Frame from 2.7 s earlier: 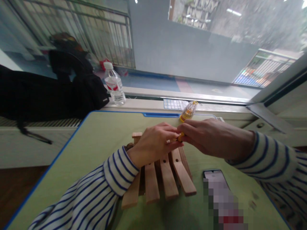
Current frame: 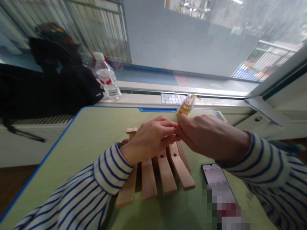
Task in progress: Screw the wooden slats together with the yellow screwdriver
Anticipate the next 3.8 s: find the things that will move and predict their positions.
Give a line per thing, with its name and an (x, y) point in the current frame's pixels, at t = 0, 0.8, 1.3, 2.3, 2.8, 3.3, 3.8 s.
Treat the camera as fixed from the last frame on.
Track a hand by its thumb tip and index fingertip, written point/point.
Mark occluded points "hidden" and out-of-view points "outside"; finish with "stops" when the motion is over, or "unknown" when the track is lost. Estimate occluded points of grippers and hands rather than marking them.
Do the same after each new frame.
yellow and black screwdriver: (179, 128) (176, 129) (177, 139) (193, 175) (194, 183) stops
small dark screw: hidden hidden hidden hidden (105, 189) (105, 189) (111, 182)
left hand: (181, 138)/(182, 138) (178, 141)/(182, 132) (157, 221)/(169, 190) (134, 221)/(140, 180) (83, 212)/(92, 194) (81, 214)/(96, 192) (112, 185)/(106, 184)
right hand: (180, 131)/(184, 130) (178, 132)/(181, 130) (179, 131)/(183, 128) (199, 189)/(198, 190) (196, 194)/(199, 193) outside/(151, 227) outside/(151, 224)

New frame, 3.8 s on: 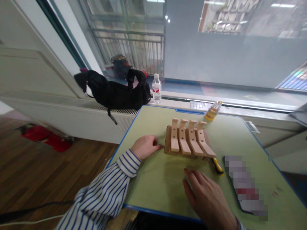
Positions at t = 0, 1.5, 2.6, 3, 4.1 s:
wooden slat rack: (189, 139) (189, 139) (189, 145) (188, 142) (185, 145)
small dark screw: (161, 146) (210, 157) (223, 152) (211, 149) (210, 151)
left hand: (162, 146)/(157, 147) (210, 154)/(210, 161) (169, 141)/(177, 141) (167, 159)/(172, 145) (175, 170)/(170, 149)
right hand: (188, 184)/(184, 172) (209, 169)/(212, 161) (230, 157)/(228, 151) (217, 157)/(213, 150) (219, 166)/(213, 152)

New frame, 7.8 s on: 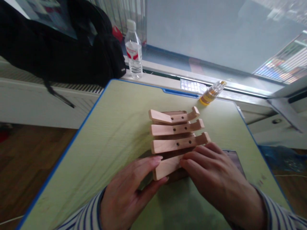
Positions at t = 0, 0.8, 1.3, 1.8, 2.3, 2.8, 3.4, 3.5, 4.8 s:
yellow and black screwdriver: (213, 162) (213, 162) (213, 162) (213, 162) (213, 162) (213, 162) (213, 162) (215, 163) (256, 141)
wooden slat rack: (176, 142) (176, 142) (176, 142) (176, 142) (176, 142) (181, 146) (191, 153) (191, 154) (176, 144)
small dark screw: hidden (182, 161) (182, 160) (185, 153) (189, 147) (193, 140) stops
left hand: (160, 180)/(159, 161) (161, 179)/(159, 162) (162, 178)/(159, 162) (162, 179)/(159, 160) (162, 180)/(159, 161) (161, 178)/(158, 161) (176, 202)/(183, 190) (167, 181)/(169, 157) (190, 146)/(196, 131)
right hand: (184, 171)/(188, 177) (186, 170)/(189, 172) (186, 170)/(187, 171) (185, 171)/(183, 169) (183, 172)/(177, 167) (239, 197)/(235, 179) (218, 176)/(220, 178) (220, 175)/(221, 178) (267, 143)/(259, 125)

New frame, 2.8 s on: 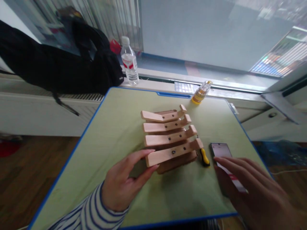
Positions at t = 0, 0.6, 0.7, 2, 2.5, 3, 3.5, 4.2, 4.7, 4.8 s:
yellow and black screwdriver: (203, 155) (203, 155) (207, 156) (234, 128) (209, 113) (208, 115) (202, 115) (197, 111) (200, 113) (199, 115)
wooden slat rack: (170, 139) (174, 142) (174, 143) (166, 138) stops
left hand: (153, 167)/(149, 152) (163, 182)/(166, 169) (157, 167)/(155, 145) (178, 139)/(184, 126) (177, 136)/(186, 131) (179, 138)/(186, 132) (181, 135)/(186, 138) (180, 135)/(185, 137) (189, 133)/(191, 130) (190, 131)/(190, 130)
right hand: (218, 176)/(214, 162) (207, 165)/(210, 167) (209, 164)/(211, 167) (234, 129)/(230, 115) (208, 121)/(204, 109) (208, 122)/(205, 110) (204, 121)/(202, 109) (196, 121)/(194, 110) (194, 121)/(198, 114) (193, 122)/(198, 115)

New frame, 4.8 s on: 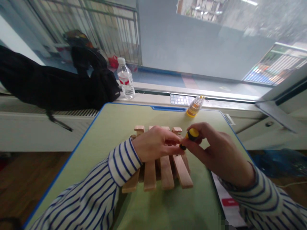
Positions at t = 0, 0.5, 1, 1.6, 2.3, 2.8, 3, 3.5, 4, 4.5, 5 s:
left hand: (183, 152)/(184, 149) (182, 151)/(178, 156) (185, 148)/(186, 147) (183, 146)/(182, 146) (185, 149)/(187, 147) (188, 145)/(189, 144) (188, 145)/(190, 145) (187, 148)/(187, 148) (190, 147)/(187, 143) (189, 145)/(189, 143) (185, 147)/(190, 146)
right hand: (185, 144)/(190, 136) (188, 148)/(185, 126) (184, 139)/(183, 133) (185, 142)/(180, 128) (193, 148)/(193, 146) (194, 138)/(189, 133) (193, 139)/(195, 136) (195, 145)/(188, 126) (198, 138)/(192, 135) (194, 136)/(198, 137) (191, 141)/(185, 131)

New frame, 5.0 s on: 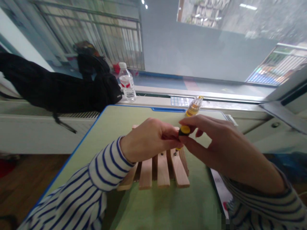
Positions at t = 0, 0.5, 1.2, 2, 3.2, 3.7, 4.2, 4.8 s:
left hand: (181, 145)/(186, 144) (179, 145)/(183, 147) (186, 143)/(182, 146) (185, 147)/(187, 145) (185, 149)/(187, 146) (183, 149)/(183, 148) (183, 146)/(183, 148) (184, 149)/(182, 148)
right hand: (185, 138)/(179, 128) (184, 137)/(183, 132) (185, 140)/(178, 119) (187, 138)/(185, 133) (184, 139)/(183, 133) (184, 142)/(179, 135) (184, 140)/(185, 133) (189, 144)/(176, 132)

